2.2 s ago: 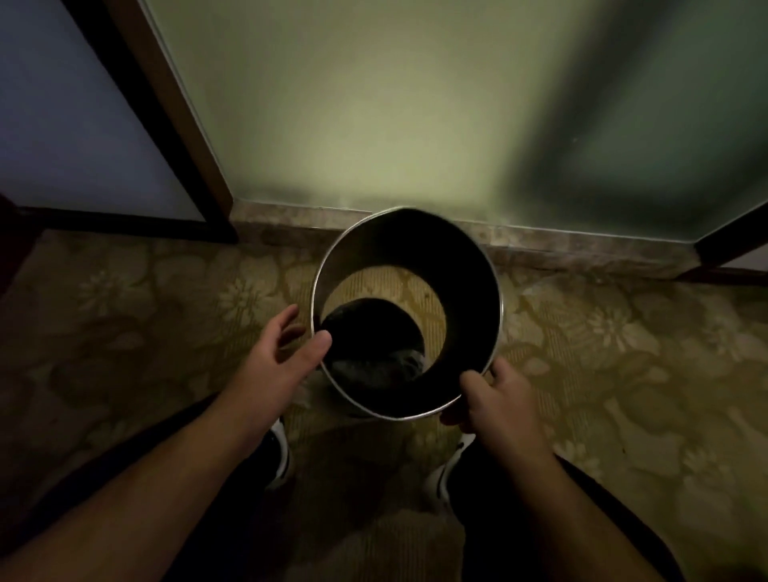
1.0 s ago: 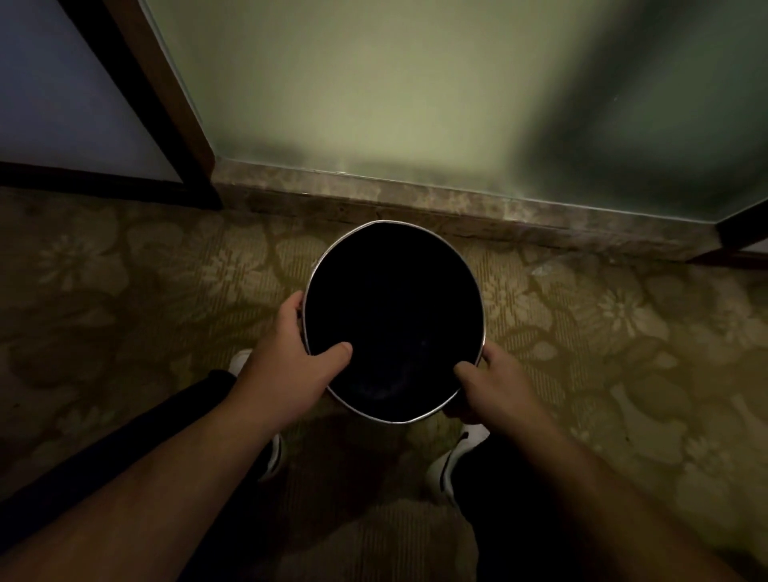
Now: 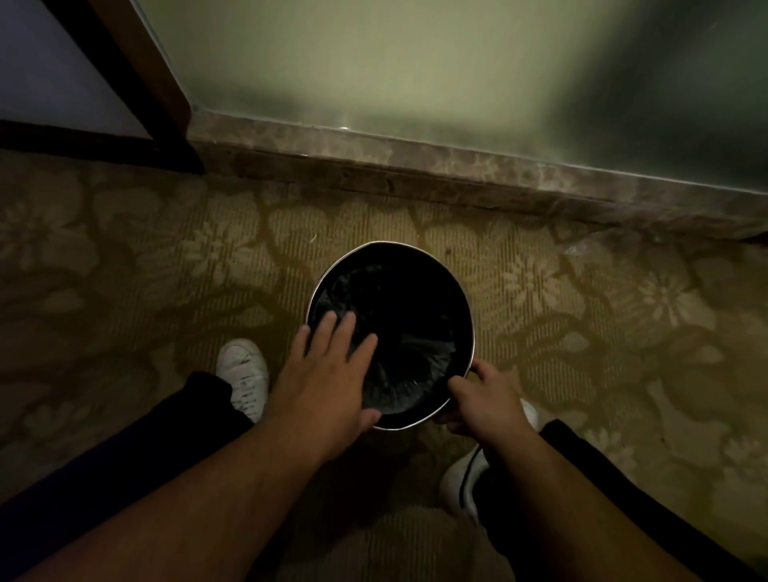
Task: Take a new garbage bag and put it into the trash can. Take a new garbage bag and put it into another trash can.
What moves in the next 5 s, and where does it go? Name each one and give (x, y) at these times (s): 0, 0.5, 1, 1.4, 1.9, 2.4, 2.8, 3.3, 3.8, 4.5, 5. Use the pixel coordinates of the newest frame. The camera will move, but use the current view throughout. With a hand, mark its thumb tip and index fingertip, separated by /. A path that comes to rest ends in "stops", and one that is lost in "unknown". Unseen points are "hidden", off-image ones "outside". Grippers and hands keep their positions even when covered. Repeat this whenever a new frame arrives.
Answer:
left hand: (384, 403)/(377, 320) (366, 402)/(347, 301) (365, 403)/(348, 304) (364, 401)/(345, 306) (344, 383)/(327, 346) outside unknown
right hand: (448, 380)/(448, 361) (442, 377)/(441, 357) (439, 376)/(441, 356) (439, 375)/(438, 357) (482, 391)/(474, 407) outside unknown

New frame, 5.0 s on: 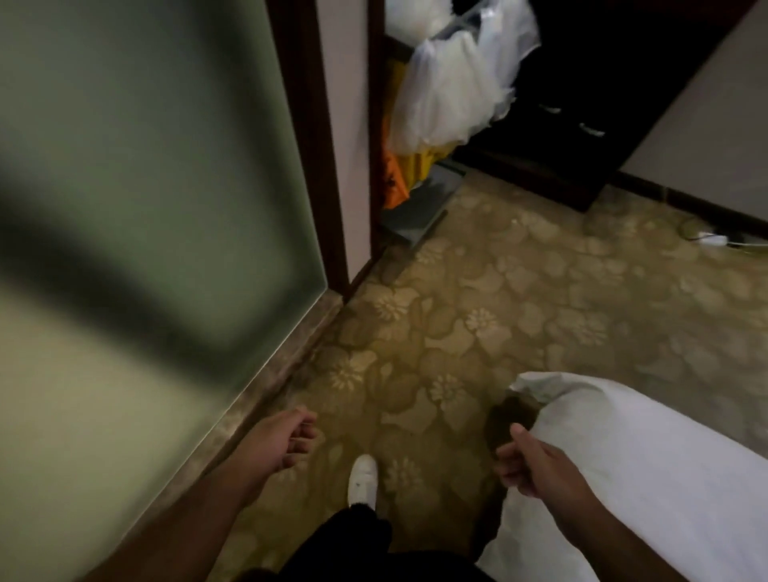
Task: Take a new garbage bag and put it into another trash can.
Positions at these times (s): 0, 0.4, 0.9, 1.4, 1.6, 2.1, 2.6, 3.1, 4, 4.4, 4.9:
clear plastic garbage bag: hidden hidden hidden hidden hidden hidden (480, 68) (494, 57) outside outside outside
left hand: (303, 410)/(315, 423) (346, 305)/(357, 325) (407, 222)/(414, 238) (431, 156)/(438, 169) (433, 139)/(440, 151) (412, 128)/(423, 130) (429, 102)/(420, 120) (450, 63)/(421, 73) outside outside outside
right hand: (514, 425)/(498, 456) (534, 350)/(514, 376) (562, 248)/(547, 276) (556, 170)/(547, 191) (549, 144)/(540, 164) (516, 92)/(513, 108) (486, 74)/(489, 68) (498, 49)/(496, 46) outside (715, 40)/(727, 31) outside

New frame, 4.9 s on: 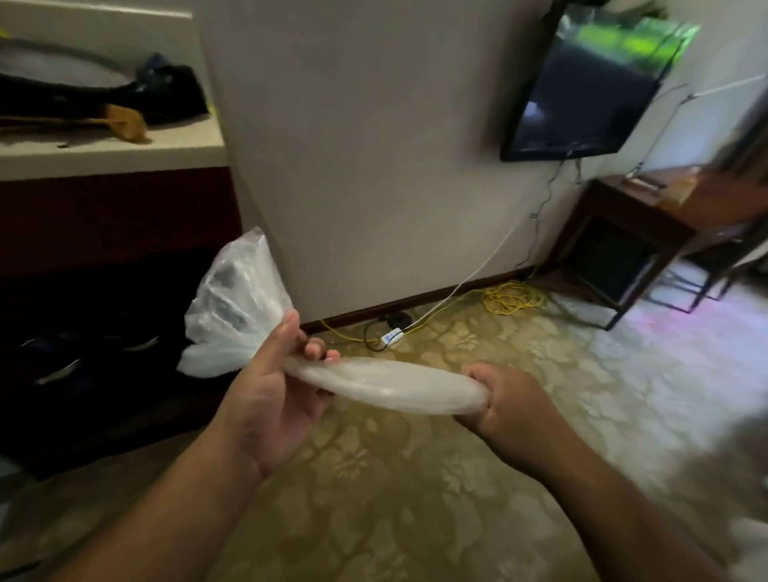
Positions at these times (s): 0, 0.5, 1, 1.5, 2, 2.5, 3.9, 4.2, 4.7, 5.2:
clear plastic garbage bag: (336, 374) (525, 271) (612, 250) (711, 232) outside outside outside outside outside hidden
left hand: (297, 313)/(299, 342) (471, 259)/(471, 279) (571, 252)/(569, 263) (662, 222)/(665, 231) (757, 207)/(743, 215) outside outside outside outside unknown
right hand: (444, 412)/(457, 401) (630, 282)/(605, 301) (717, 255)/(706, 251) outside outside outside outside outside unknown

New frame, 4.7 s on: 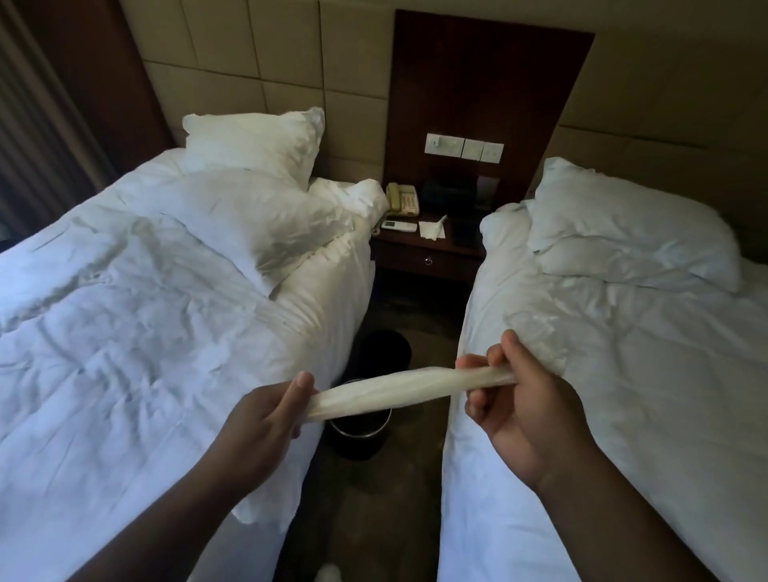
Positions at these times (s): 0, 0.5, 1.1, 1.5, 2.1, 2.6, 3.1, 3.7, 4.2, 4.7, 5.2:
clear plastic garbage bag: (402, 388) (442, 204) (388, 150) (352, 158) (343, 164) (355, 203) (379, 258) (421, 285) (451, 256) (424, 267) (398, 300)
left hand: (302, 374)/(321, 416) (388, 193)/(382, 223) (346, 147)/(353, 175) (314, 183)/(330, 195) (328, 178)/(331, 210) (352, 237)/(362, 238) (374, 291)/(380, 288) (425, 321)/(423, 318) (454, 285)/(440, 284) (425, 302)/(424, 301) (396, 322)/(389, 318)
right hand: (499, 335)/(489, 360) (514, 181)/(508, 195) (425, 127)/(430, 132) (364, 124)/(372, 129) (344, 139)/(347, 142) (349, 175)/(355, 178) (375, 231)/(377, 238) (417, 257)/(419, 263) (450, 231)/(457, 235) (427, 247)/(425, 246) (400, 297)/(400, 296)

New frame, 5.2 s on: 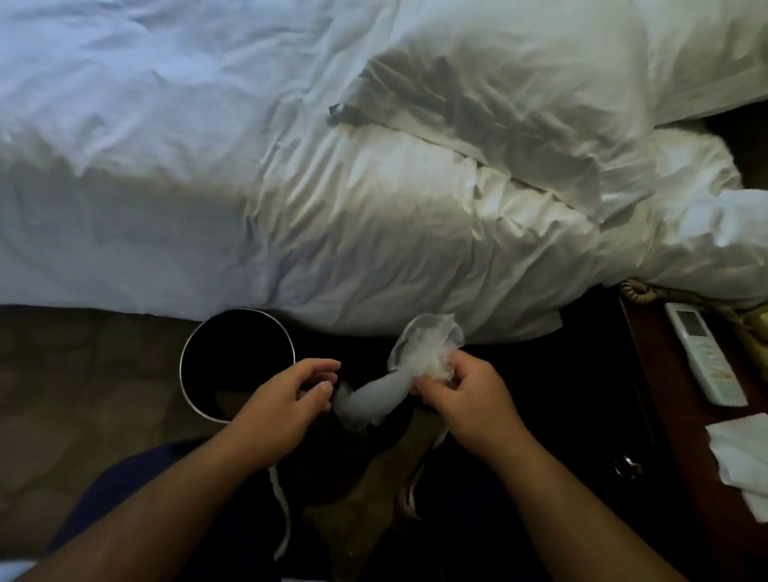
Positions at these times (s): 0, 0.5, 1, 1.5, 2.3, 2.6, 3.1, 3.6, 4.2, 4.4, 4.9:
clear plastic garbage bag: (402, 376) (372, 390) (358, 377) (380, 391) (356, 412) (366, 408) (358, 392) (358, 387) (365, 405) (358, 417) (359, 410)
left hand: (328, 383)/(342, 361) (354, 381)/(357, 380) (313, 370)/(302, 361) (371, 387)/(347, 371) (336, 464)/(338, 392) (357, 426)/(358, 395) (344, 371)/(349, 340) (343, 379)/(337, 344) (338, 377)/(332, 375) (329, 394)/(315, 391) (313, 405)/(315, 401)
right hand: (416, 378)/(418, 379) (379, 400)/(393, 400) (406, 371)/(411, 395) (399, 358)/(396, 368) (405, 356)/(404, 367) (403, 376)/(417, 353) (375, 369)/(372, 341) (373, 368)/(389, 353) (419, 394)/(414, 392) (395, 411)/(403, 412) (394, 407)/(396, 393)

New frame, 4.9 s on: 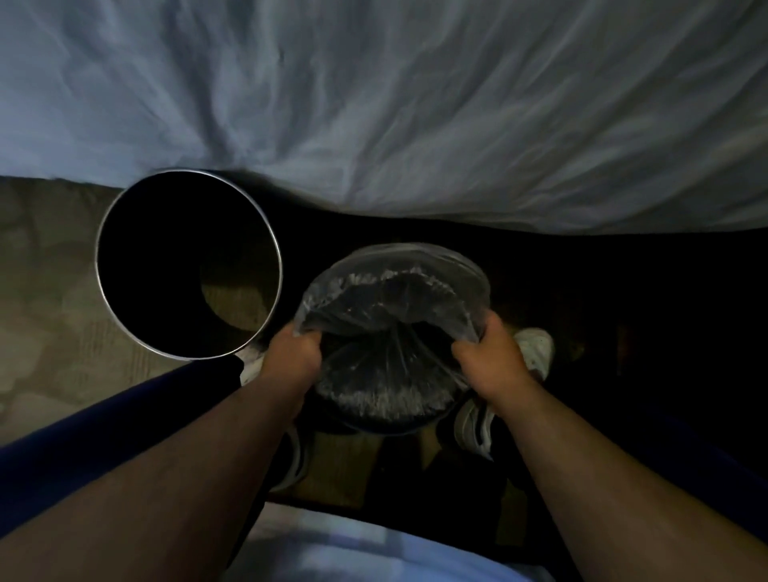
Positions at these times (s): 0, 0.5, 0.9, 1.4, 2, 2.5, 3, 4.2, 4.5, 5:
clear plastic garbage bag: (392, 336) (404, 322) stops
black bin sleeve with silver rim: (188, 264) (188, 264) (188, 264) (188, 264) (192, 269) (216, 264) (160, 257) (379, 404) (411, 385) (411, 381)
left hand: (320, 328)/(325, 319) (350, 321)/(320, 305) (370, 300)/(341, 309) (210, 287)/(220, 301) (114, 297)/(114, 309) (141, 297)/(122, 309) (45, 301)/outside outside/(53, 477) (188, 539)/(187, 426) (209, 484)/(222, 395)
right hand: (448, 336)/(452, 312) (462, 313)/(501, 284) (484, 291)/(506, 287) (401, 297)/(405, 304) (247, 316)/(276, 320) (255, 313)/(266, 287) (214, 314)/(217, 289) outside outside/(615, 473) (574, 558)/(580, 408)

